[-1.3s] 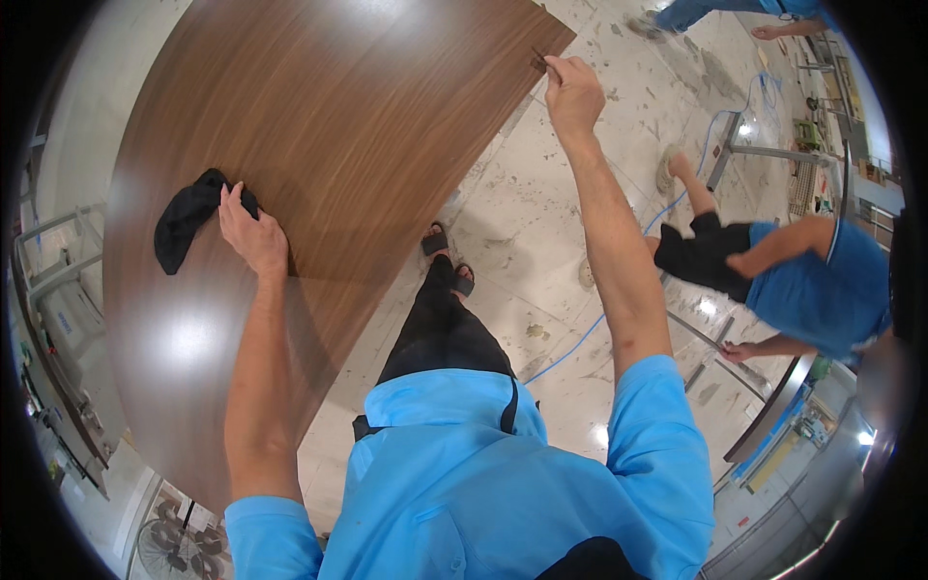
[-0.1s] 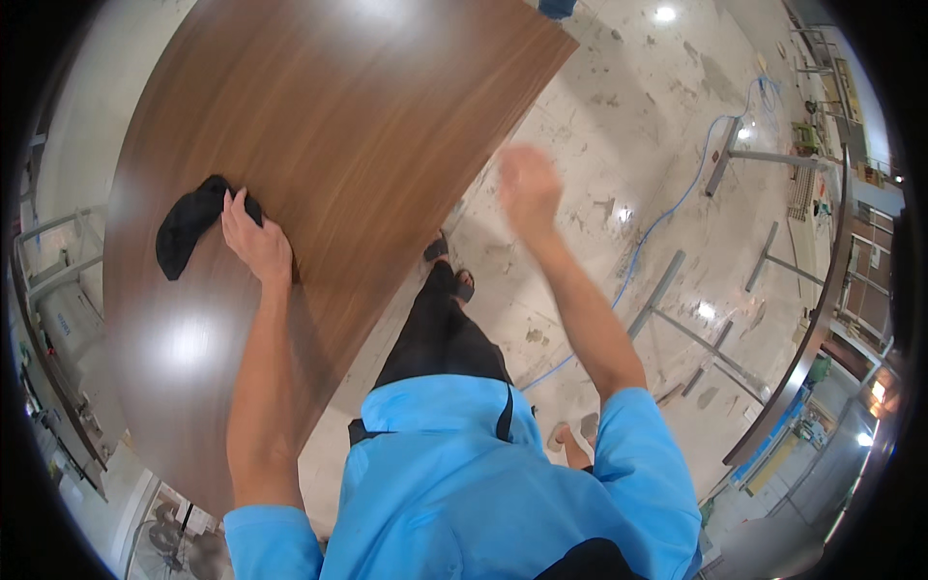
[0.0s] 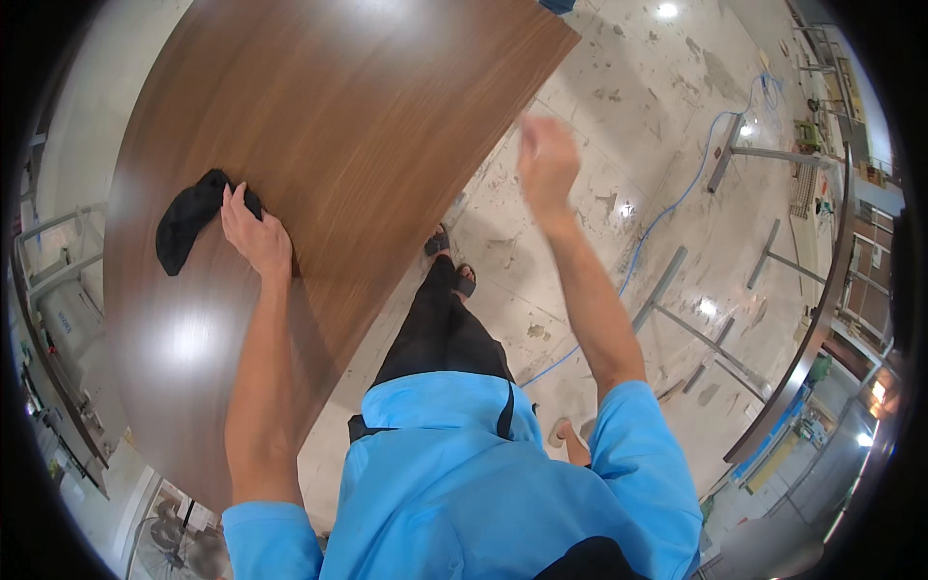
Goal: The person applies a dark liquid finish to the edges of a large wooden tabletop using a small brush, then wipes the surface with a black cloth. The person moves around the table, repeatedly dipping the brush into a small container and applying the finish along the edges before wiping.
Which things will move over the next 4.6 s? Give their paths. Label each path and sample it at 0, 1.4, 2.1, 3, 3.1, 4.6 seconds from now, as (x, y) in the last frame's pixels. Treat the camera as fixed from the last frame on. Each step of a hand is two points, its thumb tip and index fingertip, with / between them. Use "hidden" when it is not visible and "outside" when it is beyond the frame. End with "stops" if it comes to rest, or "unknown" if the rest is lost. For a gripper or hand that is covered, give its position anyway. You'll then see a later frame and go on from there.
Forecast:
black cloth: (190, 213) (202, 212) (195, 215) (217, 358) (217, 356) (207, 375)
small flat brush tool: hidden hidden hidden (320, 389) (313, 401) (360, 433)
left hand: (257, 209)/(240, 183) (261, 226)/(247, 199) (261, 240)/(246, 215) (211, 379)/(193, 371) (210, 382)/(192, 374) (256, 396)/(234, 385)
right hand: (518, 134)/(514, 120) (403, 288)/(390, 280) (375, 362)/(357, 355) (343, 390)/(329, 385) (331, 407)/(317, 402) (367, 434)/(360, 431)

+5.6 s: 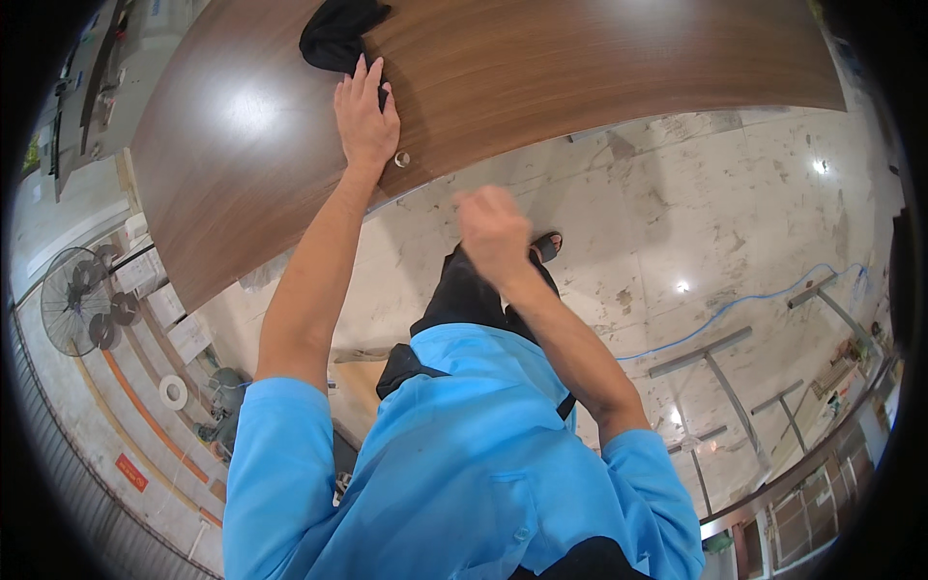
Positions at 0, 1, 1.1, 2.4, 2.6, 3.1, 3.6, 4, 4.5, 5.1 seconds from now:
black cloth: (338, 30) (313, 46) (315, 46) (301, 50) (291, 62) (312, 96) (326, 80) (342, 65) hidden hidden
small flat brush tool: (457, 197) (459, 167) (438, 172) (503, 144) (418, 184) (506, 142) (413, 181) (353, 206) (287, 237) (383, 189)
left hand: (388, 87)/(378, 59) (354, 76)/(352, 50) (355, 76)/(353, 50) (314, 86)/(307, 64) (314, 86)/(308, 65) (309, 86)/(304, 68) (308, 91)/(302, 69) (297, 104)/(295, 78) stops
right hand: (484, 202)/(474, 186) (479, 182)/(476, 165) (444, 202)/(439, 185) (488, 175)/(491, 154) (425, 203)/(419, 183) (506, 162)/(504, 145) (414, 198)/(406, 186) (357, 223)/(349, 211) (300, 257)/(286, 247) (388, 204)/(380, 190)

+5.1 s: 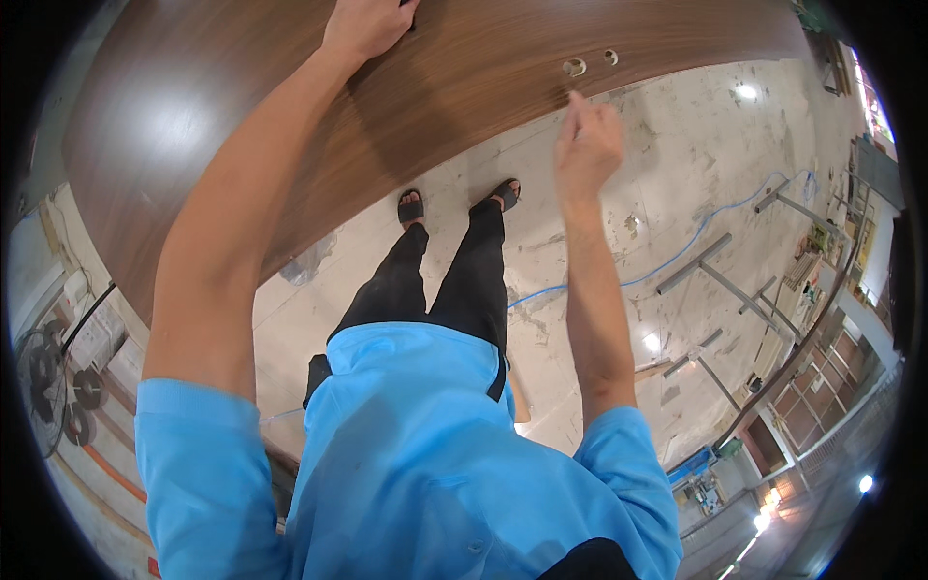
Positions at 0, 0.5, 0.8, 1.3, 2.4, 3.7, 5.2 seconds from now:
black cloth: hidden hidden (163, 203) hidden (154, 189) (164, 174) (146, 145)
small flat brush tool: (570, 91) (500, 160) (543, 98) (362, 253) (446, 140) (316, 231) (361, 201)
left hand: outside (225, 84)/(214, 67) (155, 191)/(143, 181) (157, 189)/(145, 178) (157, 187)/(145, 175) (166, 176)/(155, 159) (166, 174)/(155, 158)
right hand: (572, 108)/(569, 91) (488, 173)/(485, 163) (542, 116)/(541, 103) (358, 245)/(352, 240) (454, 153)/(449, 139) (324, 246)/(315, 240) (355, 224)/(349, 210)

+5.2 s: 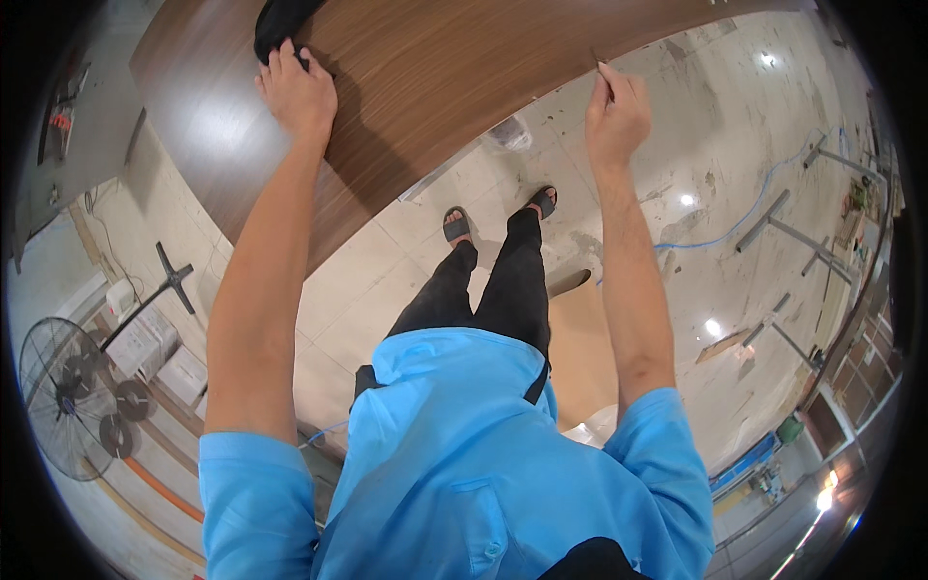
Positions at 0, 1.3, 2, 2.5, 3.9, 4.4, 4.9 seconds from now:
black cloth: (283, 19) outside outside outside outside outside outside
small flat brush tool: (597, 59) (515, 110) (694, 32) (574, 58) (674, 42) (704, 23) (769, 27)
left hand: (305, 52)/(287, 41) (574, 13)/outside outside outside outside outside outside
right hand: (585, 86)/(583, 68) (533, 130)/(534, 114) (689, 37)/(694, 33) (576, 84)/(584, 71) (683, 50)/(684, 40) (712, 34)/(712, 23) (768, 29)/(770, 27)

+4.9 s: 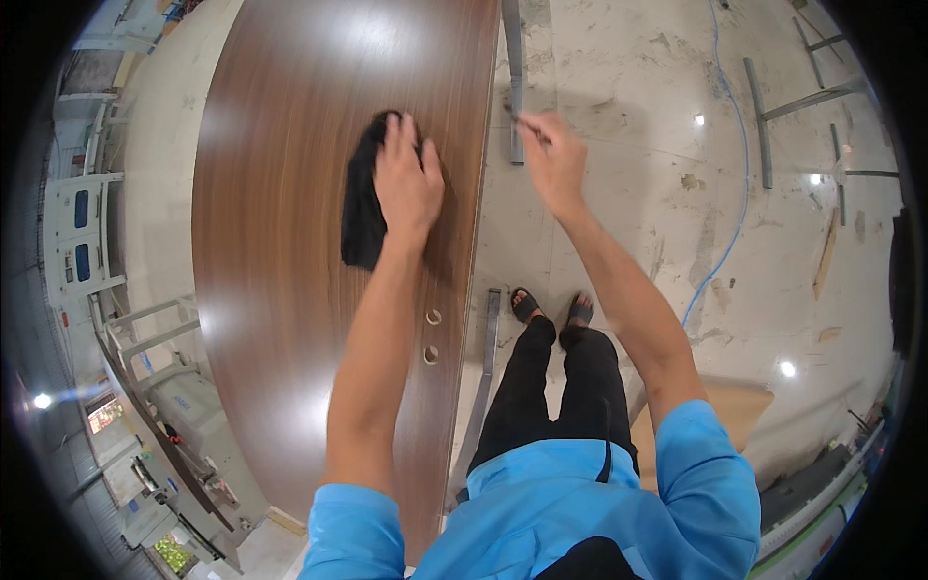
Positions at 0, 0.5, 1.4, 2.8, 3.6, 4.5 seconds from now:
black cloth: (364, 196) (346, 170) (322, 135) (332, 128) (330, 126) (410, 49)
small flat brush tool: (521, 120) (484, 237) (486, 60) (488, 94) outside (594, 94)
left hand: (435, 150)/(410, 121) (403, 122)/(385, 101) (378, 93)/(367, 70) (381, 107)/(373, 80) (379, 120)/(368, 91) (506, 58)/(468, 20)
right hand: (524, 128)/(522, 116) (498, 237)/(483, 223) (505, 83)/(490, 67) (507, 74)/(488, 71) outside (598, 101)/(597, 94)

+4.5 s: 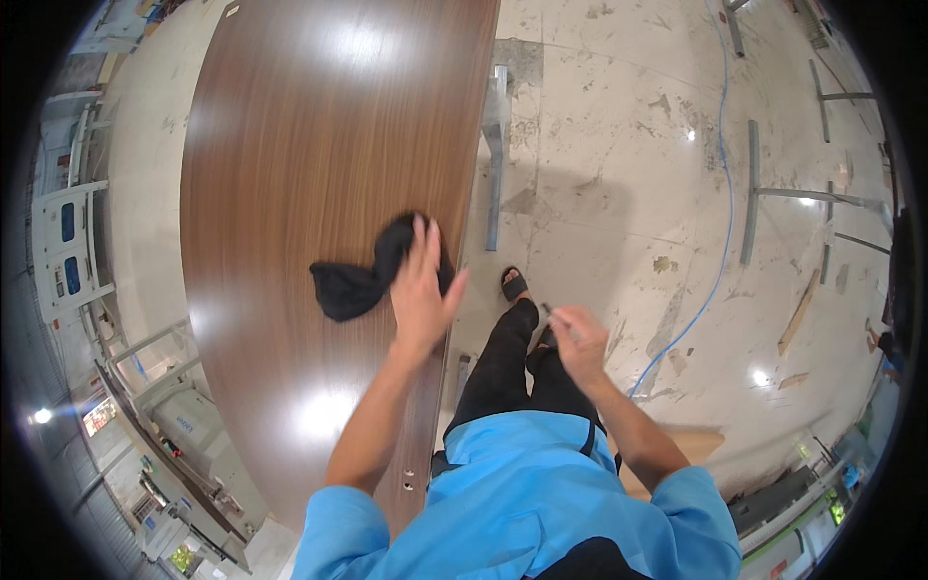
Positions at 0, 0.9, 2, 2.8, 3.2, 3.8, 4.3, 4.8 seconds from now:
black cloth: (370, 275) (336, 103) (334, 108) (335, 104) (335, 101) (335, 105) stops
small flat brush tool: (550, 312) (482, 61) (469, 123) outside outside outside outside outside
left hand: (467, 276)/(430, 225) (398, 68)/(375, 45) (397, 71)/(377, 48) (393, 86)/(375, 56) (391, 86)/(374, 57) (396, 87)/(378, 56) stops
right hand: (552, 321)/(552, 313) (498, 71)/(489, 61) (498, 137)/(484, 129) outside outside outside stops

